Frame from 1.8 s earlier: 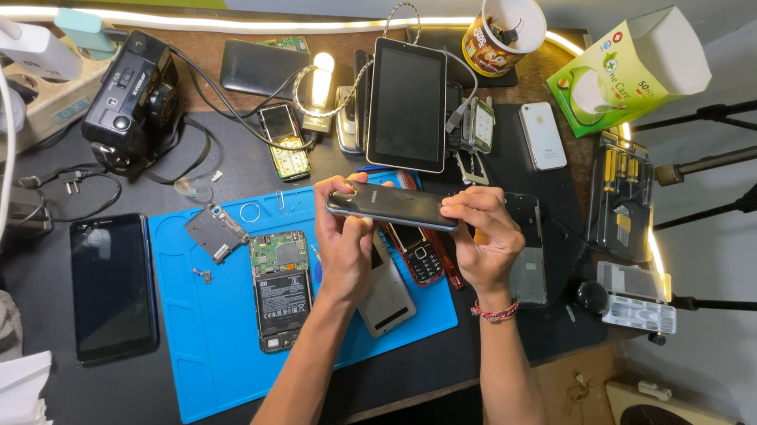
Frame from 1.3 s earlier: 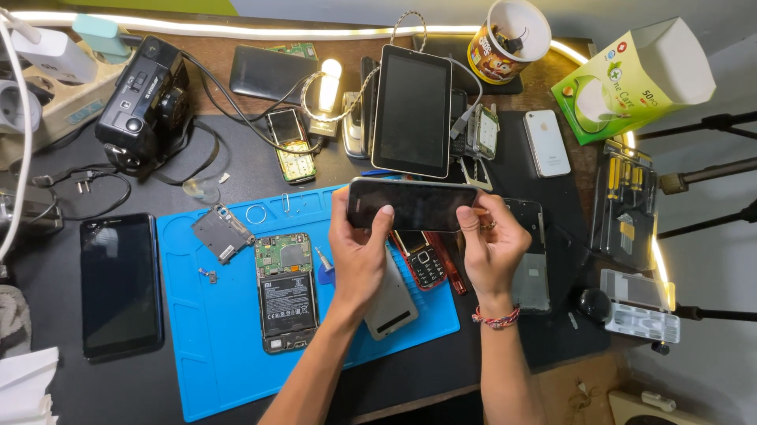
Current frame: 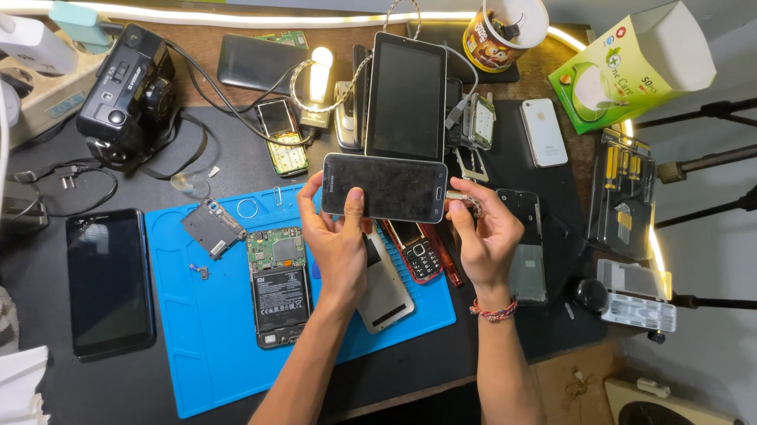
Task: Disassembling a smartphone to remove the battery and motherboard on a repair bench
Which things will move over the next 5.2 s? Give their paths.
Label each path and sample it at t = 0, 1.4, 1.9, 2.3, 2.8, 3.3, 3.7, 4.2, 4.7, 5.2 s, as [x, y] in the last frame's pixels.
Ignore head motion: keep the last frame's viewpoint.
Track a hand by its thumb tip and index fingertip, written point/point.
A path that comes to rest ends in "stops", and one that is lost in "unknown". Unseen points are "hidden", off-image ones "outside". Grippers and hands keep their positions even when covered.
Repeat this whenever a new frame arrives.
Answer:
black Samsung smartphone: [384, 188] [385, 193] [374, 195] [372, 186] [400, 204] [434, 236] [463, 229] [466, 224] stops
braided charging cable: [461, 198] [460, 198] [450, 210] [486, 179] [471, 276] [471, 276] hidden hidden hidden hidden
red keypad phone: [415, 250] [415, 250] [415, 250] [415, 250] [415, 250] [415, 250] [415, 250] [410, 241] [410, 244] [437, 235]
left hand: [358, 192]/[328, 176] [363, 198]/[331, 184] [352, 198]/[321, 181] [354, 195]/[320, 182] [382, 204]/[358, 179] [432, 222]/[417, 195] [434, 225]/[438, 196] [378, 265]/[382, 232] [387, 259]/[390, 229] [424, 251]/[440, 234]
right hand: [453, 201]/[455, 180] [461, 197]/[454, 192] [442, 211]/[444, 206] [490, 190]/[488, 188] [480, 209]/[493, 191] [440, 275]/[463, 224] [462, 262]/[490, 237] [415, 276]/[431, 246] [410, 277]/[431, 242] [441, 264]/[471, 260]

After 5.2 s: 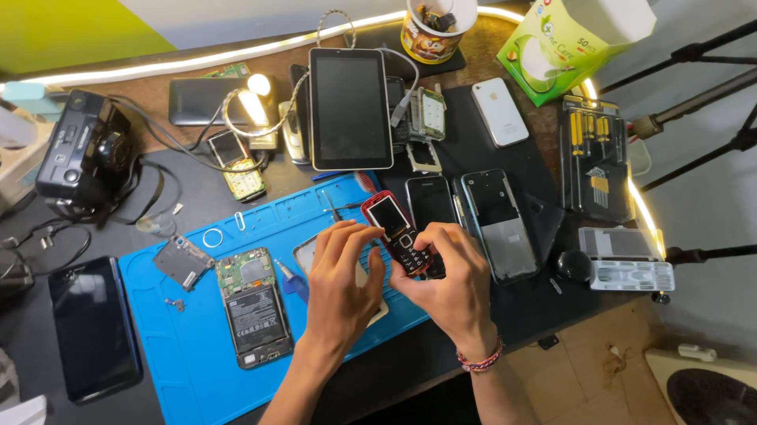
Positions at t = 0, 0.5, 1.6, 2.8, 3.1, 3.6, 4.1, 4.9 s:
red keypad phone: [397, 233] [485, 163] [466, 119] stops
left hand: [373, 251]/[383, 232] [470, 191]/[498, 167] [318, 273]/[321, 237] [264, 339]/[262, 307] [261, 333]/[259, 302] [250, 317]/[243, 285] [210, 279]/[234, 265] [239, 309]/[210, 256]
right hand: [393, 261]/[417, 252] [489, 178]/[519, 180] [331, 259]/[333, 246] [279, 334]/[283, 306] [271, 331]/[272, 306] [283, 323]/[290, 293] [273, 306]/[266, 285] [240, 340]/[236, 298]

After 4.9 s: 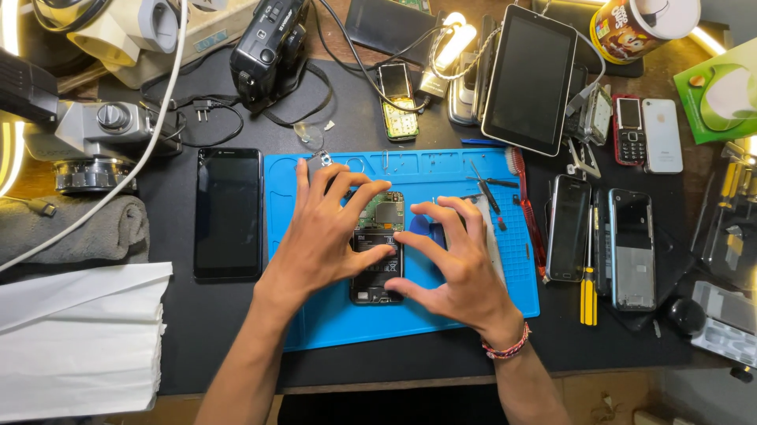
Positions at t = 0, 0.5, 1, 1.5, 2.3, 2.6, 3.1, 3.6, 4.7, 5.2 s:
black motherboard cover plate: [319, 165] hidden hidden hidden hidden hidden hidden [324, 178] [376, 213] [382, 209]
left hand: [382, 249]/[386, 188] [384, 240]/[362, 178] [385, 244]/[364, 177] [386, 245]/[366, 180] [389, 244]/[367, 182] [391, 247]/[369, 183] [387, 250]/[359, 178] [347, 217]/[292, 138] [394, 226]/[365, 178] [367, 199]/[361, 190]
right hand: [385, 280]/[396, 238] [385, 302]/[402, 231] [380, 293]/[394, 230] [385, 291]/[400, 237] [382, 343]/[398, 274] [384, 352]/[402, 287] [378, 322]/[394, 262] [371, 309]/[390, 253] [393, 222]/[391, 192] [410, 208]/[393, 211]

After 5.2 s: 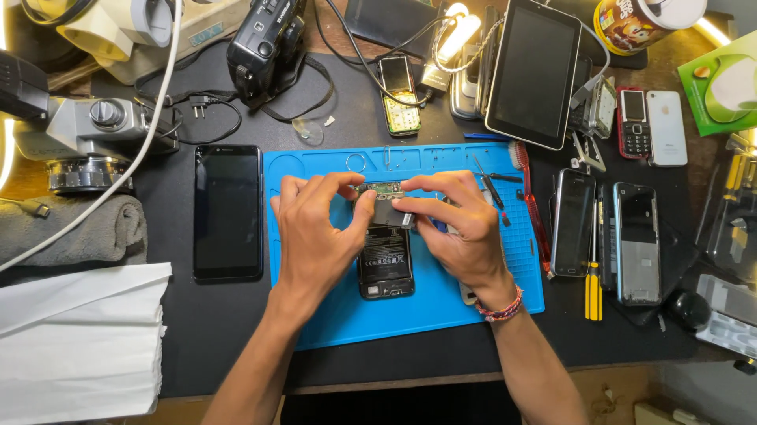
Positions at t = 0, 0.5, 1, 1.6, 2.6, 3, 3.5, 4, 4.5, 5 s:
black motherboard cover plate: [386, 205] [377, 194] [378, 197] [403, 175] [391, 183] [391, 183] [391, 185] [390, 185] [391, 184] [405, 174]
small metal phone part: hidden hidden hidden [312, 217] [314, 218] [328, 196] [329, 193] [331, 189] [322, 177] [314, 164]
left hand: [371, 194]/[365, 186] [350, 190]/[356, 173] [357, 188]/[362, 174] [291, 162]/[308, 140] [298, 219]/[317, 217] [314, 202]/[324, 195] [323, 189]/[332, 185] [317, 179]/[329, 163] [321, 183]/[323, 187] [309, 167]/[315, 160]
right hand: [415, 204]/[399, 207] [423, 196]/[421, 163] [398, 214]/[403, 180] [416, 198]/[431, 169] [405, 205]/[414, 176] [406, 204]/[415, 176] [405, 206]/[413, 178] [404, 208]/[416, 178] [405, 207]/[416, 178] [416, 199]/[431, 171]

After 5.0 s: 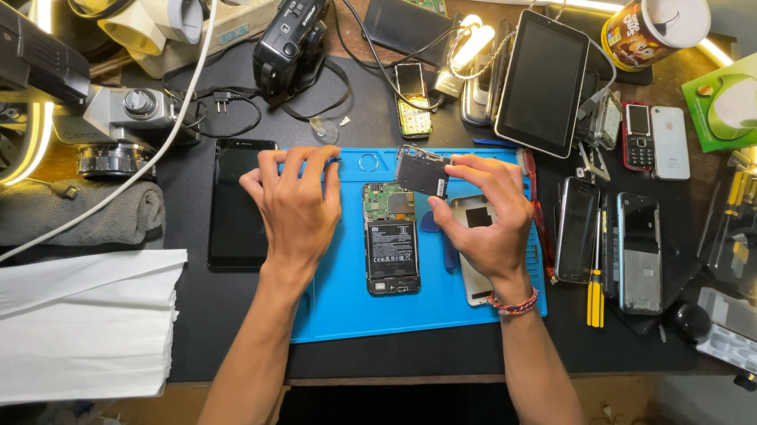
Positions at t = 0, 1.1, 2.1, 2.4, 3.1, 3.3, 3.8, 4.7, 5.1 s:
black motherboard cover plate: [422, 171] [410, 187] [395, 194] [395, 197] [409, 191] [412, 185] [409, 184] [403, 194] [398, 199]
left hand: [329, 162]/[336, 155] [320, 184]/[354, 169] [375, 190]/[378, 170] [374, 193]/[378, 176] [353, 187]/[371, 169] [338, 216]/[353, 177] [336, 206]/[334, 155] [375, 193]/[379, 172] [380, 199]/[377, 180]
right hand: [432, 196]/[447, 169] [424, 205]/[432, 179] [418, 211]/[423, 186] [430, 197]/[419, 191] [431, 195]/[434, 189] [436, 191]/[438, 183] [429, 190]/[435, 183] [427, 196]/[430, 182] [423, 195]/[424, 182]

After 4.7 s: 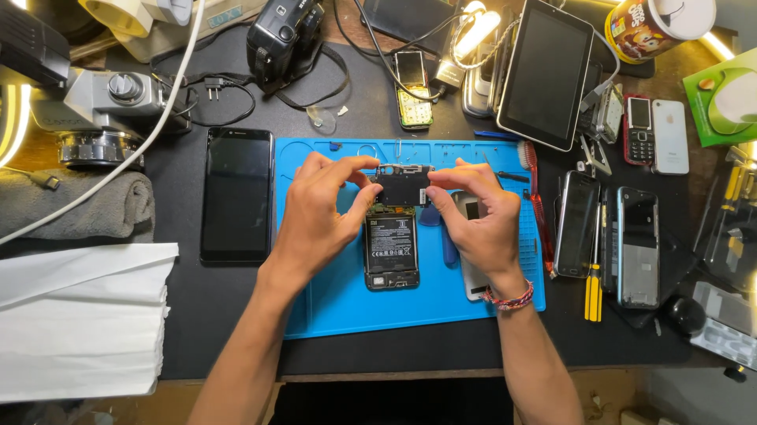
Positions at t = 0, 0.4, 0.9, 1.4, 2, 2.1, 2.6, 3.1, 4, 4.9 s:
black motherboard cover plate: [403, 185] [398, 191] [393, 192] stops
left hand: [375, 184]/[379, 163] [379, 191]/[377, 171] [372, 190]/[372, 173] [370, 189]/[368, 174] [368, 187]/[367, 175] [368, 189]/[366, 175] [371, 190]/[365, 176] [369, 187]/[368, 175] [370, 191]/[369, 177] [373, 196]/[367, 181]
right hand: [428, 188]/[431, 173] [423, 187]/[425, 173] [418, 189]/[420, 175] [413, 193]/[414, 180] [412, 194]/[410, 182] [413, 194]/[410, 182] [413, 193]/[411, 182] [416, 193]/[415, 178] [409, 196]/[410, 182] [409, 201]/[410, 182]

